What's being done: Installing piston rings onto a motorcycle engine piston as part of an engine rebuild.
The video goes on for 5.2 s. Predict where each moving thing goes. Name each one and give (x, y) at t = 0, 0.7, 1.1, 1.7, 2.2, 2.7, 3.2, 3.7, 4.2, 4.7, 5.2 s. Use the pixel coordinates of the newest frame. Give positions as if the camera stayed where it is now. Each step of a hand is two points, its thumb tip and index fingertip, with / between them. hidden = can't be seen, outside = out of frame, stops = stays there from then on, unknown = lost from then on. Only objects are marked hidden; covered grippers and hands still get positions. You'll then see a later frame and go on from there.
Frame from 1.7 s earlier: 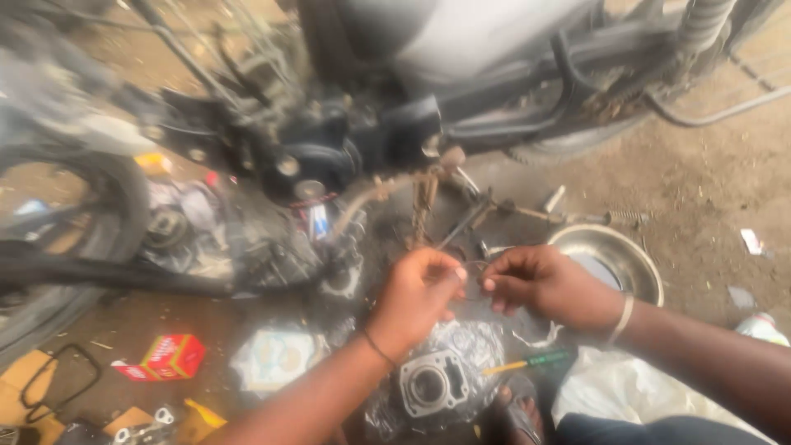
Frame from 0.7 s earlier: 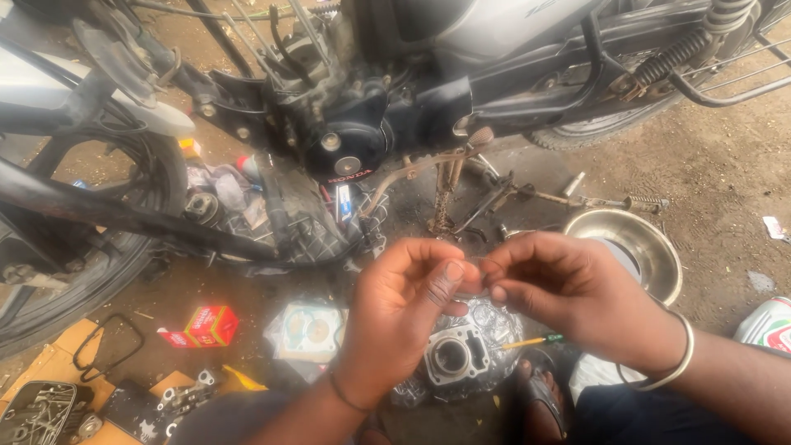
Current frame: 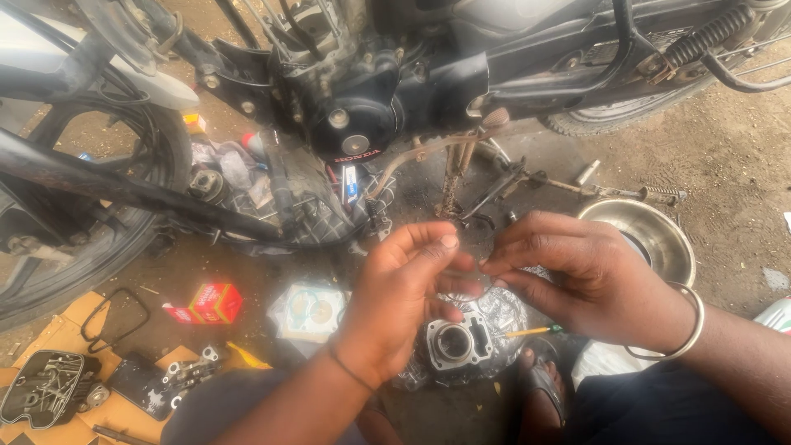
silver engine piston: hidden hidden hidden hidden hidden hidden hidden (397, 327) (402, 333) (424, 269) (456, 201)
thin metal piston ring: (477, 274) (497, 279) (508, 283) (503, 283) (502, 283) (498, 282) (527, 253) (571, 249) (586, 273) (540, 257) (576, 166)
left hand: (445, 241)/(454, 238) (490, 297)/(485, 277) (498, 300)/(497, 282) (495, 304)/(493, 284) (497, 303)/(488, 290) (492, 303)/(485, 285) (415, 271)/(412, 251) (389, 350)/(383, 321) (413, 344)/(389, 331) (438, 288)/(408, 258) (495, 213)/(435, 182)
right hand: (505, 287)/(492, 273) (516, 296)/(504, 273) (530, 301)/(515, 281) (526, 301)/(508, 282) (525, 301)/(507, 281) (521, 299)/(505, 278) (542, 262)/(532, 252) (574, 237)/(571, 231) (609, 285)/(590, 272) (559, 258)/(539, 238) (613, 163)/(603, 145)

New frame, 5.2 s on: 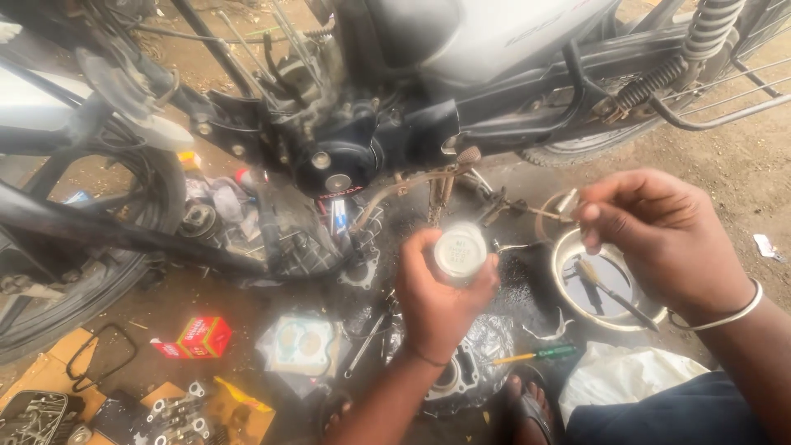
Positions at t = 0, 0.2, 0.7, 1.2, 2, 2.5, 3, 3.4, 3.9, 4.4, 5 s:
silver engine piston: (460, 251) (459, 242) (469, 254) (508, 240) (536, 248) (497, 259) (482, 255) (483, 252) (476, 243) (477, 244) (482, 247)
thin metal piston ring: (560, 221) (563, 221) (540, 264) (522, 280) (527, 220) (535, 245) (515, 281) (515, 287) (507, 274) (505, 277) (505, 280)
left hand: (494, 261)/(441, 235) (496, 255)/(441, 226) (517, 269)/(463, 228) (528, 273)/(461, 189) (478, 251)/(519, 256) (483, 279)/(508, 215) (434, 244)/(476, 202) (443, 258)/(466, 201) (472, 284)/(468, 197) (477, 284)/(473, 199) (455, 275)/(474, 199)
right hand: (591, 219)/(581, 204) (601, 213)/(594, 209) (580, 297)/(567, 281) (551, 305)/(557, 295) (526, 270)/(536, 210) (541, 294)/(556, 234) (565, 315)/(535, 296) (541, 310)/(529, 296) (532, 305)/(517, 291) (525, 314)/(512, 299) (523, 315)/(513, 296)

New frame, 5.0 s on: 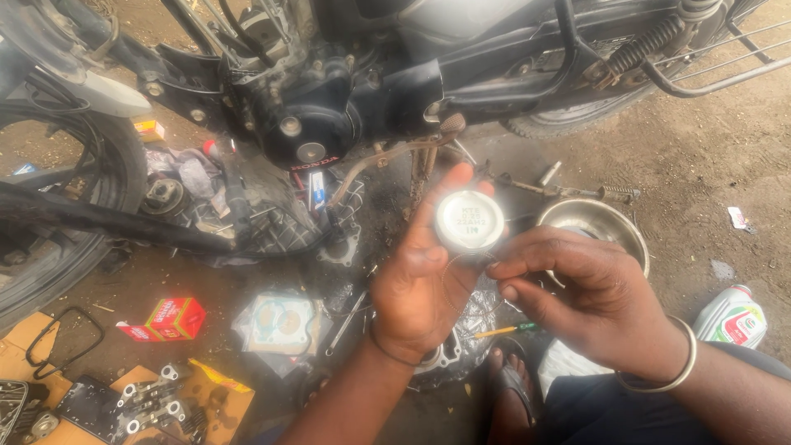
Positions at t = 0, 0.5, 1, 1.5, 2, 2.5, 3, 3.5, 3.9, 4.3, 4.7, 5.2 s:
silver engine piston: (470, 224) (472, 227) (481, 227) (491, 229) (494, 239) (483, 232) (457, 229) (461, 224) (471, 223) (460, 209) stops
thin metal piston ring: (492, 260) (500, 257) (512, 252) (520, 264) (527, 277) (518, 251) (493, 234) (506, 220) (555, 211) (520, 217) (515, 228) (515, 228)
left hand: (440, 255)/(463, 170) (466, 271)/(469, 177) (485, 273)/(476, 176) (496, 272)/(491, 176) (516, 293)/(513, 192) (499, 274)/(496, 187) (465, 236)/(461, 191) (468, 233)/(464, 187) (462, 240)/(470, 187) (494, 232)/(452, 175) (498, 231)/(422, 170) (501, 228)/(426, 166)
right hand: (510, 296)/(500, 277) (516, 283)/(501, 265) (530, 261)/(520, 243) (536, 254)/(523, 242) (532, 263)/(519, 261) (518, 262)/(528, 245) (493, 297)/(488, 259) (505, 253)/(518, 246) (565, 227)/(565, 215) (530, 242)/(531, 232) (509, 251)/(516, 243) (506, 253)/(512, 242)

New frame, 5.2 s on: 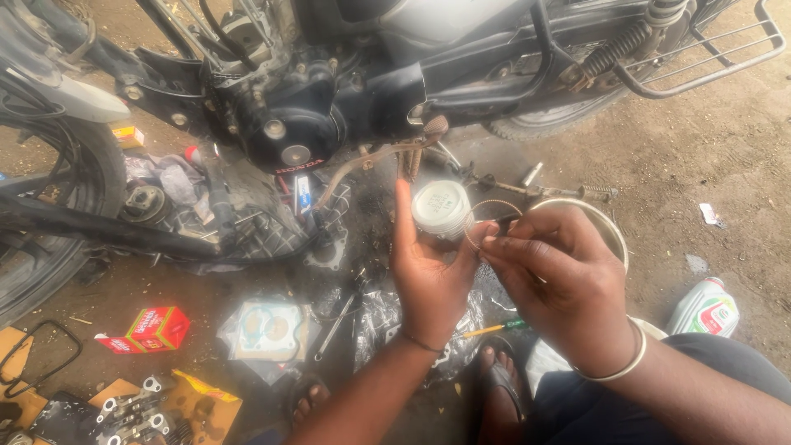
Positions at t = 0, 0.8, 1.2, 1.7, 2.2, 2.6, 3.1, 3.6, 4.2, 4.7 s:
silver engine piston: (441, 210) (448, 205) (471, 209) (474, 205) (473, 207) (473, 208) (476, 210) (471, 208) (471, 215) (470, 216)
thin metal piston ring: (494, 227) (492, 234) (510, 248) (510, 245) (507, 250) (512, 248) (518, 249) (506, 245) stops
left hand: (482, 229)/(403, 175) (480, 224)/(410, 169) (497, 238)/(441, 164) (497, 236)/(443, 163) (496, 234)/(440, 166) (499, 235)/(435, 164) (502, 236)/(436, 167) (492, 238)/(429, 166) (490, 243)/(430, 172) (492, 246)/(432, 171)
right hand: (488, 253)/(493, 242) (486, 270)/(488, 244) (519, 227)/(516, 213) (520, 231)/(523, 223) (516, 228)/(531, 227) (521, 231)/(536, 230) (523, 232)/(537, 229) (515, 230)/(526, 224) (517, 229)/(531, 220) (511, 227)/(514, 216)

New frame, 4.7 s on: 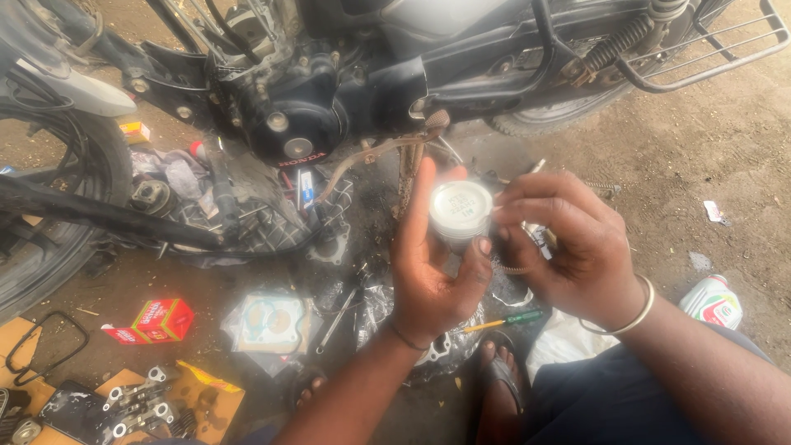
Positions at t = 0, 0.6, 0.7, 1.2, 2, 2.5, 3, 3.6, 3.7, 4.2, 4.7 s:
silver engine piston: (461, 213) (459, 213) (458, 214) (483, 224) (499, 233) (484, 238) (480, 235) (480, 224) (477, 224) stops
thin metal piston ring: (498, 245) (496, 240) (495, 241) (487, 229) (499, 233) (484, 234) (482, 234) (486, 221) (483, 221) (480, 214) (482, 215)
left hand: (481, 244)/(424, 165) (480, 243)/(423, 164) (480, 244)/(424, 164) (488, 252)/(456, 155) (482, 258)/(491, 157) (451, 240)/(502, 169) (447, 250)/(483, 160) (513, 257)/(454, 149) (504, 245)/(457, 147) (506, 235)/(464, 160) (498, 229)/(466, 172)
right hand: (502, 225)/(505, 215) (493, 267)/(493, 213) (495, 258)/(492, 215) (502, 271)/(489, 222) (520, 269)/(490, 213) (494, 300)/(479, 196) (493, 318)/(480, 189) (484, 280)/(484, 213) (482, 280)/(482, 216) (485, 246)/(491, 231) (493, 244)/(501, 232)

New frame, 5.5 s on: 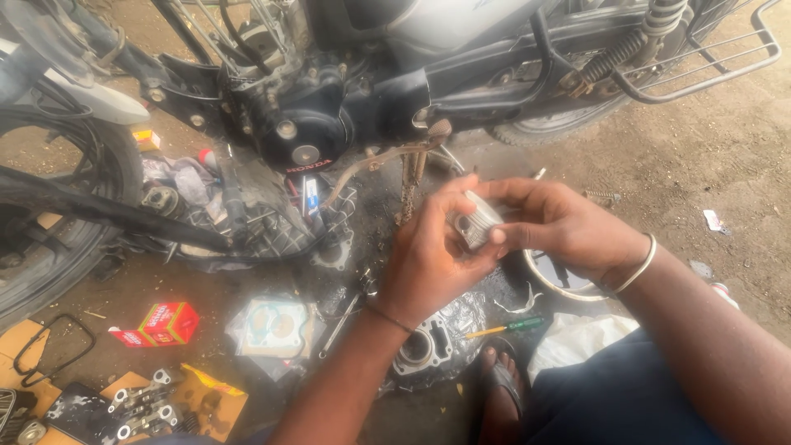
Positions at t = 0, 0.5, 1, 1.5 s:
left hand: (504, 243)/(466, 204) (514, 253)/(479, 178) (500, 246)/(484, 182) (477, 240)/(477, 192)
right hand: (495, 241)/(466, 203) (509, 250)/(483, 205) (524, 253)/(492, 182) (503, 257)/(500, 205)

